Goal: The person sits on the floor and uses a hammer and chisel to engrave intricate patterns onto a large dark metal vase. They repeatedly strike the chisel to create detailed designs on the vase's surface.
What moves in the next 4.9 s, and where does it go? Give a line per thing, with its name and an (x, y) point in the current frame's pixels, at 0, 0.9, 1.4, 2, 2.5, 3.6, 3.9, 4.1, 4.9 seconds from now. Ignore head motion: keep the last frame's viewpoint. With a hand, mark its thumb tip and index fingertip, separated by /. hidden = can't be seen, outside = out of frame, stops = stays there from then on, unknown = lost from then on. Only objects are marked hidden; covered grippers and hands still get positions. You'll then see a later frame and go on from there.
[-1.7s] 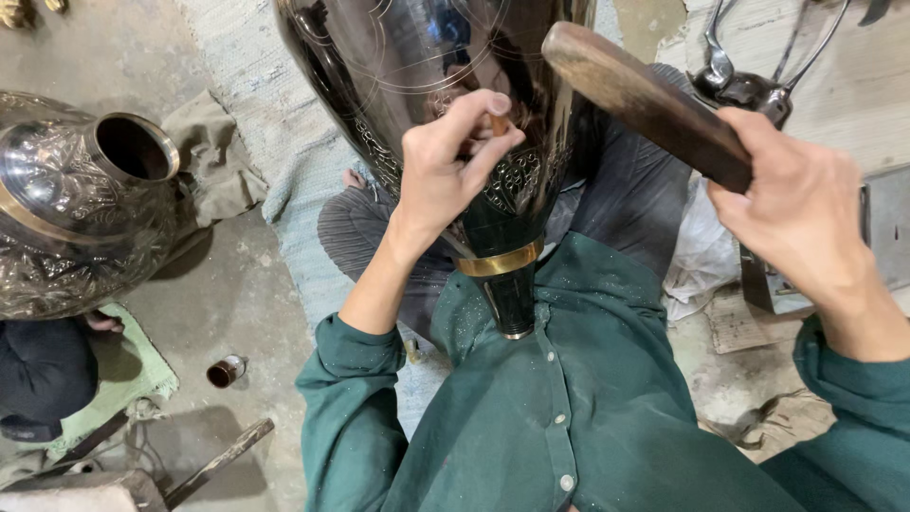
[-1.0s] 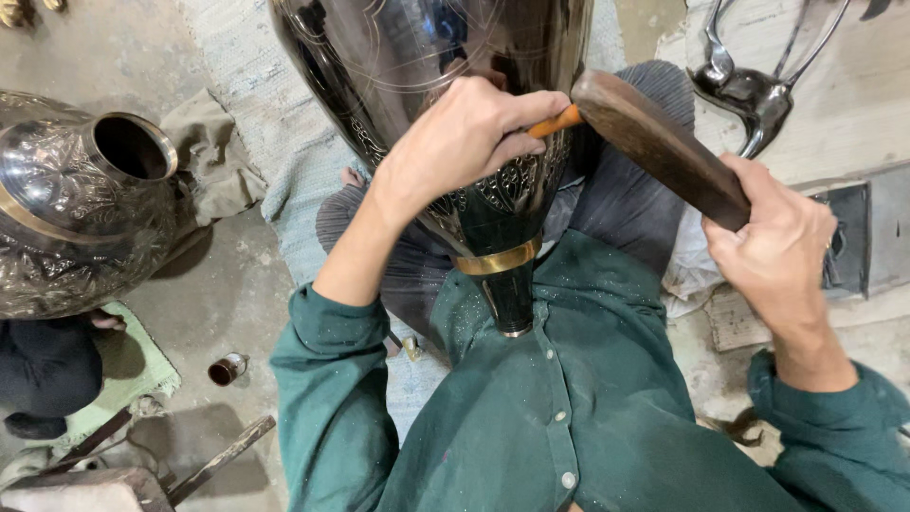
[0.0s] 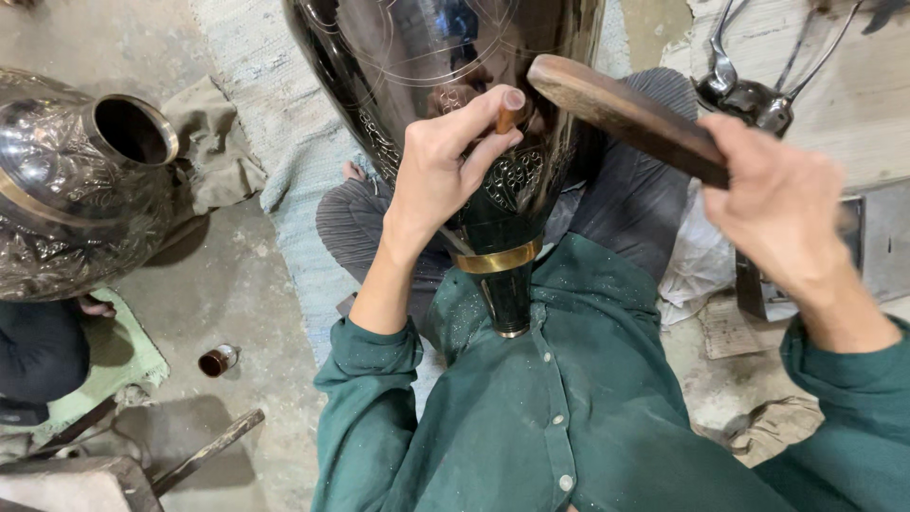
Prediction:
orange-handled chisel: (505, 118) (474, 156) (459, 173) (396, 171) (533, 105) (542, 131) (538, 115) (507, 100) (499, 106)
flat wooden mallet stick: (647, 125) (575, 133) (588, 166) (598, 148) (623, 171) (651, 163) (702, 122) (724, 69) (612, 70)
left hand: (517, 135)/(511, 94) (479, 149)/(467, 154) (490, 166)/(471, 159) (422, 137)/(406, 130) (522, 134)/(558, 73) (528, 148)/(559, 115) (527, 135)/(559, 94) (514, 125)/(522, 79) (511, 121)/(503, 82)
right hand: (714, 169)/(702, 129) (716, 119)/(674, 68) (658, 127)/(625, 87) (706, 159)/(695, 104) (621, 214)/(641, 175) (662, 195)/(687, 167) (670, 180)/(706, 131) (697, 126)/(735, 54) (704, 118)/(690, 39)

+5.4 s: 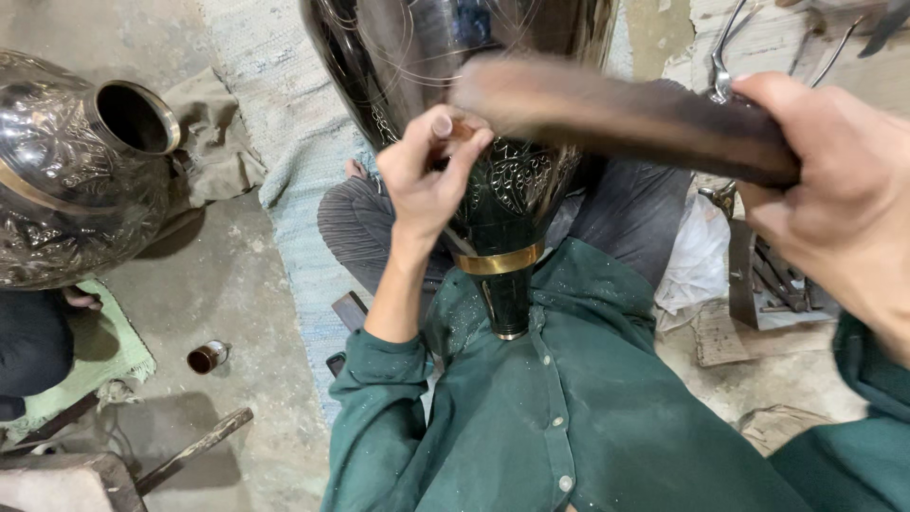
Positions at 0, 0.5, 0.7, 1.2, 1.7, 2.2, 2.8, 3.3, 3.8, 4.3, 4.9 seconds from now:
orange-handled chisel: (452, 131) (538, 129) (550, 135) (557, 141) (500, 125) (521, 132) (522, 116) (548, 127) (559, 135) (566, 155) (559, 159)
flat wooden mallet stick: (647, 121) (619, 174) (727, 180) (647, 183) (648, 121) (692, 121) (661, 126) (686, 159) (683, 184) (660, 213) (642, 213)
left hand: (487, 132)/(464, 124) (534, 153)/(568, 95) (535, 157)/(574, 112) (544, 156)/(585, 116) (516, 139)/(504, 111) (530, 149)/(530, 115) (535, 142)/(533, 96) (551, 148)/(563, 97) (549, 160)/(580, 110) (548, 173)/(589, 137) (543, 177)/(579, 138)
right hand: (755, 159)/(749, 85) (631, 221)/(645, 180) (650, 210)/(663, 209) (665, 225)/(681, 192) (749, 167)/(735, 86) (737, 171)/(744, 114) (706, 178)/(710, 123) (718, 204)/(730, 155) (677, 230)/(705, 203) (653, 255)/(678, 227) (646, 255)/(669, 221)

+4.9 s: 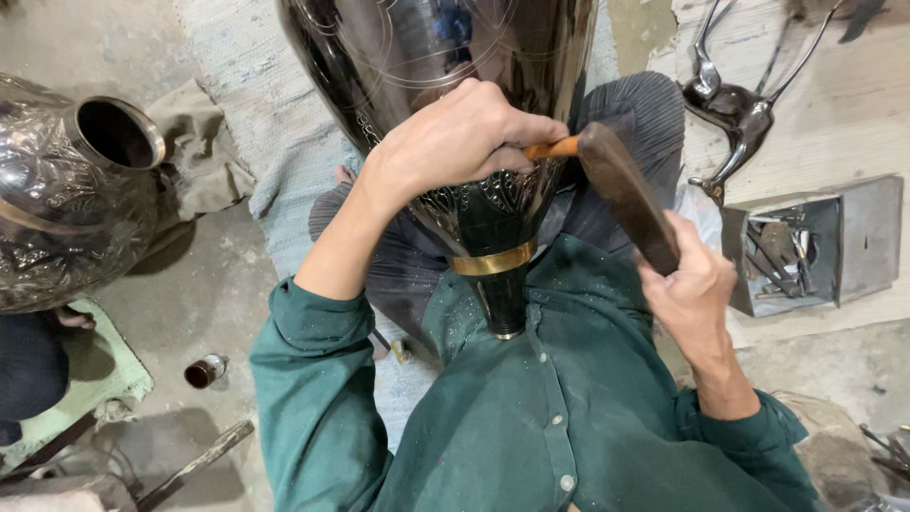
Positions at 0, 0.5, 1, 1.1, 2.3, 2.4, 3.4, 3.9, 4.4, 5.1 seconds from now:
large dark metal vase with gold band: (452, 80) (452, 80) (452, 80) (452, 80) (452, 80) (452, 80) (452, 80) (452, 80) (461, 70) (466, 59)
orange-handled chisel: (549, 149) (542, 150) (476, 127) (476, 126) (423, 165) (427, 166) (354, 163) (346, 168) (342, 148) (329, 175)
flat wooden mallet stick: (634, 203) (635, 206) (612, 176) (611, 162) (485, 85) (498, 88) (705, 90) (624, 207) (588, 234) (588, 234)
left hand: (534, 168)/(568, 127) (531, 171)/(563, 129) (492, 139)/(479, 101) (490, 139)/(477, 101) (450, 150)/(426, 159) (454, 150)/(429, 154) (383, 148)/(363, 149) (375, 165)/(352, 164) (346, 148)/(350, 136) (380, 129)/(399, 115)
right hand: (640, 245)/(660, 210) (649, 233)/(665, 200) (653, 227)/(654, 183) (651, 216)/(652, 169) (679, 39)/(633, 21) (688, 42)/(635, 19) (683, 145)/(721, 97) (607, 235)/(641, 190) (622, 32)/(605, 10) (591, 48)/outside

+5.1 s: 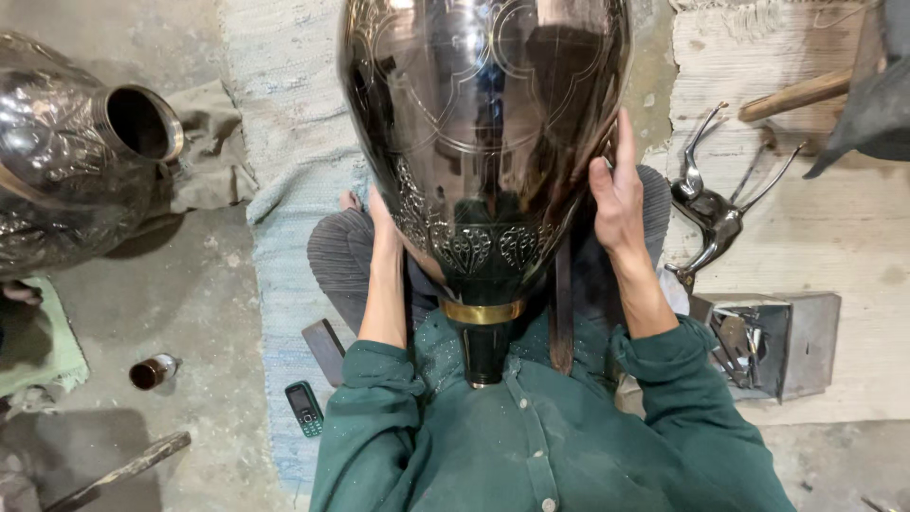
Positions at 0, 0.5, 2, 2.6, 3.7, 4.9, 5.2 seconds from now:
large dark metal vase with gold band: (483, 128) (457, 150) stops
orange-handled chisel: (326, 200) (314, 222) (408, 211) (420, 208) (411, 214) hidden hidden
flat wooden mallet stick: (562, 299) (530, 301) (660, 215) (499, 204) (530, 191) (301, 276) (309, 274)
left hand: (375, 160)/(396, 152) (324, 219)/(324, 212) (436, 216)/(398, 184) (437, 212)/(406, 181) (427, 216)/(401, 193) (426, 222)/(404, 216) (434, 223)/(417, 222)
right hand: (597, 151)/(627, 99) (515, 307)/(550, 260) (638, 259)/(661, 248) (628, 180)/(591, 140) (666, 177)/(617, 135) (390, 193)/(363, 183) (427, 196)/(377, 181)

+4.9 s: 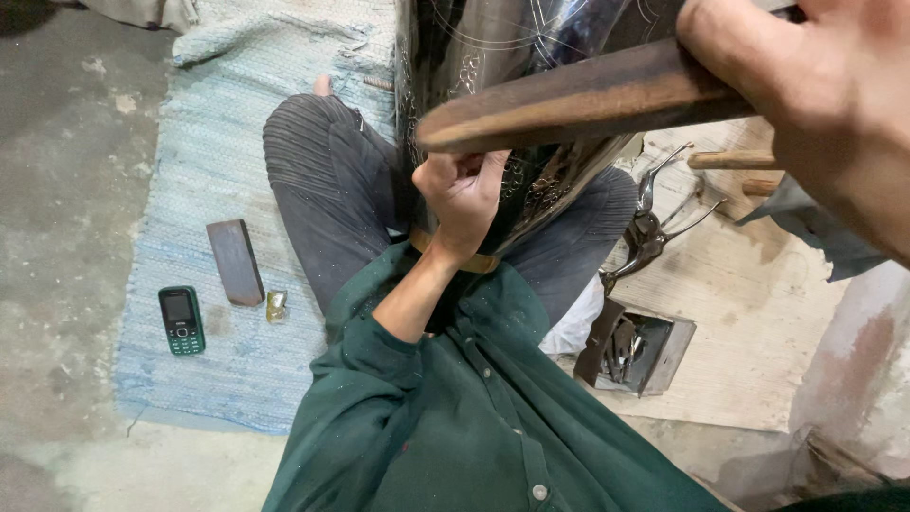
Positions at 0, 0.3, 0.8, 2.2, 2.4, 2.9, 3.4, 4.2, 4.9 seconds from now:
orange-handled chisel: hidden hidden (480, 132) (525, 102) (551, 107) (563, 113) (584, 151) (557, 132) (496, 134)
flat wooden mallet stick: (619, 94) (571, 105) (666, 67) (686, 75) (707, 117) (780, 148) (679, 193) (760, 169) (635, 133)
left hand: (506, 138)/(484, 121) (506, 143)/(487, 135) (515, 129)/(484, 117) (544, 119)/(533, 94) (560, 134)/(571, 83) (563, 145)/(581, 97) (569, 164)/(602, 137) (547, 154)/(577, 117) (522, 138)/(516, 105)
right hand: (705, 56)/(682, 30) (707, 82)/(679, 39) (764, 56)/(754, 40) (780, 126)/(790, 74) (771, 171)/(793, 125) (738, 194)/(778, 162) (701, 236)/(718, 211) (696, 221)/(749, 176) (750, 166)/(726, 104)

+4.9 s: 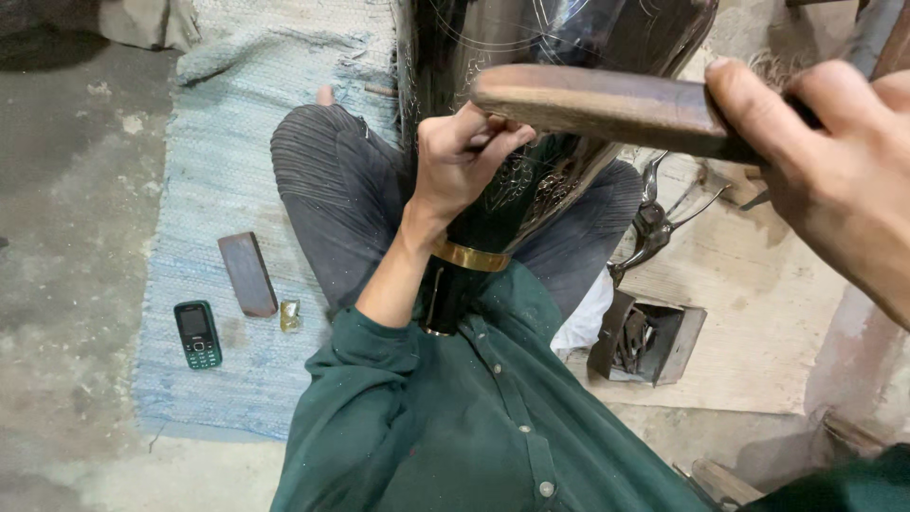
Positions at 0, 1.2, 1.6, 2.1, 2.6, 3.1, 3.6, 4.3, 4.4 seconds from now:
orange-handled chisel: (498, 124) (543, 109) (579, 133) (582, 156) (585, 168) (558, 116) (547, 121) (478, 118) (471, 118)
flat wooden mallet stick: (640, 114) (689, 146) (739, 170) (656, 215) (727, 245) (630, 187) (667, 143) (616, 68) (622, 38)
left hand: (525, 126)/(516, 93) (546, 135)/(560, 76) (564, 157)/(600, 125) (564, 169)/(606, 148) (559, 174)/(606, 160) (546, 144)/(584, 101) (541, 139)/(569, 103) (506, 125)/(488, 104) (500, 123)/(478, 107)
right hand: (762, 141)/(734, 76) (739, 192)/(735, 134) (702, 212)/(758, 165) (667, 245)/(691, 208) (670, 246)/(724, 226) (658, 242)/(666, 187) (737, 196)/(729, 134) (737, 94)/(665, 3) (739, 83)/outside

